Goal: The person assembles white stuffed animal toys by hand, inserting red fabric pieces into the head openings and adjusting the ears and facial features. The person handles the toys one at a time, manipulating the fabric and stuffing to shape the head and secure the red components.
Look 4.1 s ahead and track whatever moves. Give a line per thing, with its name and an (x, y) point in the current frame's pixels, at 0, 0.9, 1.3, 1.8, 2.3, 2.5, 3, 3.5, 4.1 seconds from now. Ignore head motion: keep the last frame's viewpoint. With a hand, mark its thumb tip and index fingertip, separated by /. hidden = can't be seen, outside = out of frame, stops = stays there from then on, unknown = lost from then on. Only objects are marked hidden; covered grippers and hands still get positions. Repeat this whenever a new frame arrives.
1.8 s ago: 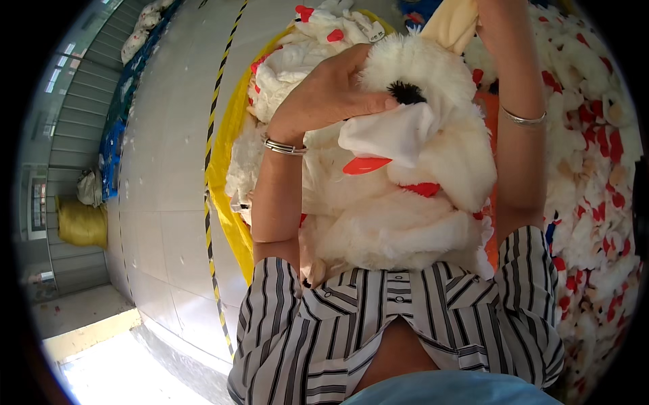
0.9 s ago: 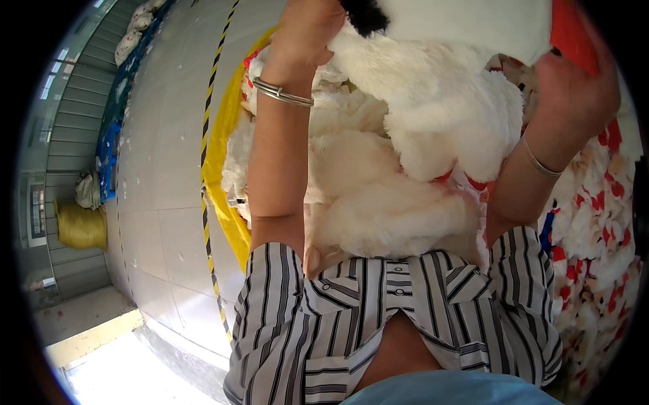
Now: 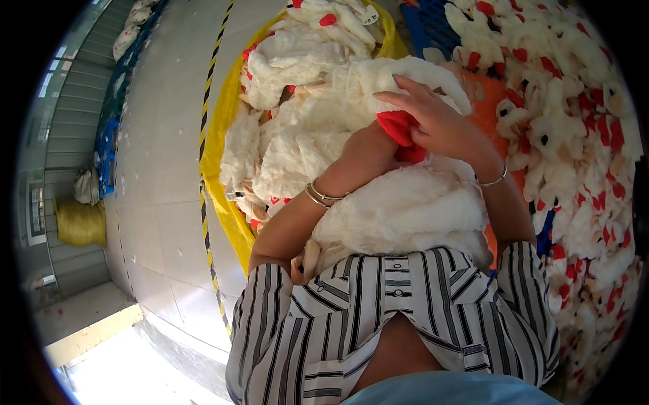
white plush lamb toy skin with red feet: (401, 101) (397, 63) (404, 110) (388, 105) (451, 127) (469, 108) hidden hidden hidden
white plush lamb toy skin with red feet: hidden hidden hidden hidden (356, 102) (356, 102) (356, 102) (356, 120) (394, 60)
left hand: (410, 163)/(406, 137) outside (373, 92)/(376, 96) (400, 129)/(396, 141) (310, 80)/(312, 101) (352, 85)/(349, 82) (317, 99)/(315, 91) (326, 171)/(319, 167) (345, 55)/(355, 42)
right hand: (415, 121)/(389, 97) outside (415, 106)/(405, 101) (456, 71)/(440, 76) (481, 110)/(476, 111) (527, 75)/(521, 77) (428, 49)/(426, 41) (398, 108)/(390, 99) (432, 51)/(425, 34)

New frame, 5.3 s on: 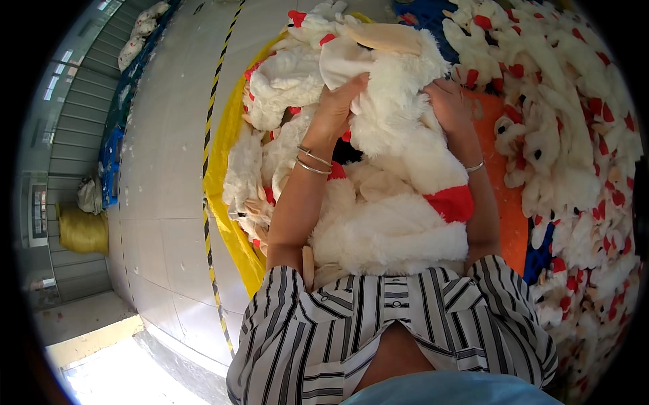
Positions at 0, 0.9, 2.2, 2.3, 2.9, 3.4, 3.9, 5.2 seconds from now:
white plush lamb toy skin with red feet: (401, 116) (392, 126) (408, 141) (410, 140) (377, 119) (381, 135) (358, 122) (361, 122)
left hand: (357, 71)/(362, 59) (415, 127)/(399, 83) (380, 108)/(372, 82) (381, 106)/(378, 85) (270, 85)/(271, 86) (379, 117)/(370, 107) (335, 81)/(339, 82) (383, 145)/(379, 131)
right hand: (415, 96)/(415, 89) (416, 78)/(395, 74) (453, 50)/(433, 71) (457, 50)/(434, 67) (471, 64)/(462, 58) (426, 47)/(416, 43) (370, 127)/(376, 142) (397, 113)/(400, 103)

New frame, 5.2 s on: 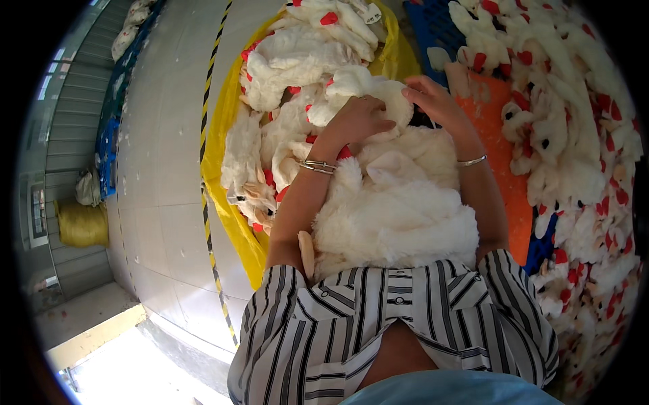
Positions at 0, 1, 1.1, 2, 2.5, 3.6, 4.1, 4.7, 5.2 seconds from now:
white plush lamb toy skin with red feet: (365, 101) (385, 116) (385, 116) (388, 117) (376, 116) (376, 105) (380, 116) (368, 84) (355, 82)
left hand: (389, 126)/(384, 110) (380, 84)/(369, 69) (379, 85)/(369, 70) (370, 93)/(375, 81) (353, 79)/(350, 74) (342, 70)/(331, 62) (372, 77)/(356, 47) (170, 85)/(186, 63) (90, 80)/(111, 41)
right hand: (403, 92)/(406, 82) (395, 79)/(388, 67) (396, 78)/(389, 66) (393, 76)/(389, 72) (409, 72)/(408, 64) (411, 65)/(408, 59) (391, 84)/(389, 75) (501, 40)/(493, 35) outside

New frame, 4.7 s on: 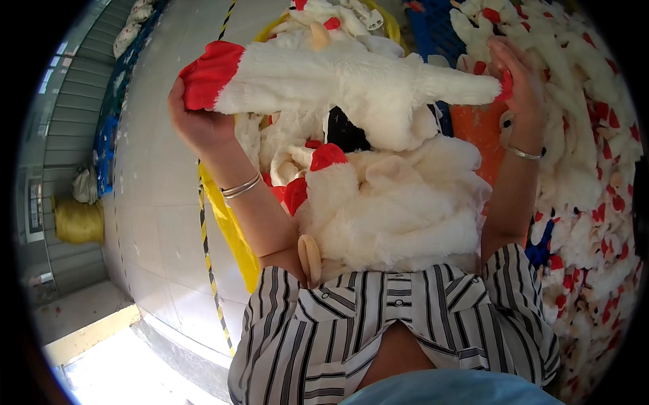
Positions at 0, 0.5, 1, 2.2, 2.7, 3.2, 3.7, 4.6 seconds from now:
white plush lamb toy skin with red feet: (370, 91) (360, 89) (387, 113) hidden hidden hidden hidden hidden
white plush lamb toy skin with red feet: (426, 162) (426, 162) (426, 162) (426, 162) (398, 169) (414, 73) (418, 112) (410, 169)
left hand: (174, 85)/(191, 64) (96, 76)/(118, 37) (370, 89)/(376, 93) (339, 101)/(346, 107) (302, 98)/(311, 99) (353, 88)/(377, 87) (404, 118)/(417, 104) (379, 97)/(382, 91)
right hand: (500, 48)/(492, 44) (517, 6)/(504, 5) (400, 87)/(394, 97) unknown

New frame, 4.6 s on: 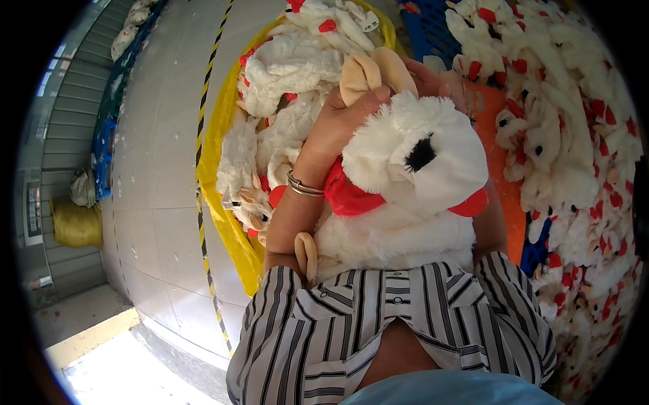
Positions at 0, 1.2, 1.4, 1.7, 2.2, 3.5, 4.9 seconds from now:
white plush lamb toy skin with red feet: (411, 157) (383, 134) (392, 138) (376, 138) (373, 138) (369, 128) (406, 149)
left hand: (382, 93)/(385, 87) (345, 85)/(325, 62) (377, 110)/(366, 96) (346, 84)/(350, 83) (351, 89)/(355, 91) (301, 81)/(316, 77) (376, 86)/(379, 83)
right hand: (437, 85)/(396, 67) (414, 44)/(409, 42) (460, 16)/(450, 16) (379, 100)/(381, 87) (388, 86)/(397, 84) (406, 126)/(411, 154) (415, 90)/(421, 89)

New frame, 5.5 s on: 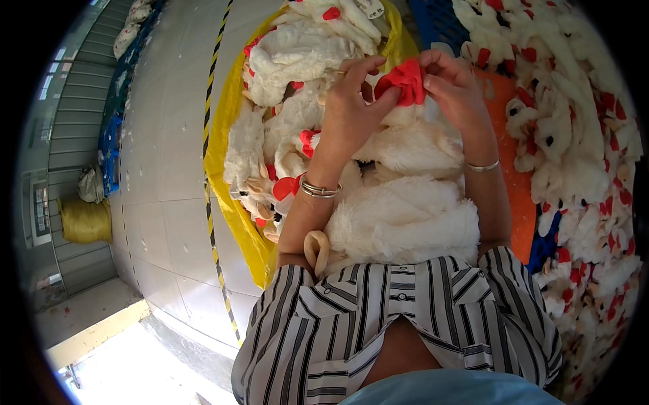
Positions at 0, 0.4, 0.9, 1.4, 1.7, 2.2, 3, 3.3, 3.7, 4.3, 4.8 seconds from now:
white plush lamb toy skin with red feet: (411, 137) (405, 127) (402, 136) (399, 136) (401, 131) (407, 125) (396, 118) (395, 124) (387, 115) (345, 110) (351, 122)
left hand: (390, 86)/(387, 75) (359, 74)/(365, 73) (376, 83)/(381, 78) (383, 89)/(387, 79) (362, 80)/(372, 69) (379, 96)/(374, 69) (343, 78)/(342, 64) (333, 85)/(340, 61) (290, 73)/(290, 61) (218, 62)/(199, 30) (339, 125)/(351, 155)
right hand: (423, 75)/(415, 64) (428, 46)/(435, 45) (396, 84)/(402, 82) (404, 86)/(392, 87) (414, 81)/(414, 70) (451, 56)/(442, 44) (396, 74)/(396, 59) (386, 79)/(399, 75) (423, 66)/(429, 70) (392, 118)/(401, 106) (370, 140)/(383, 133)

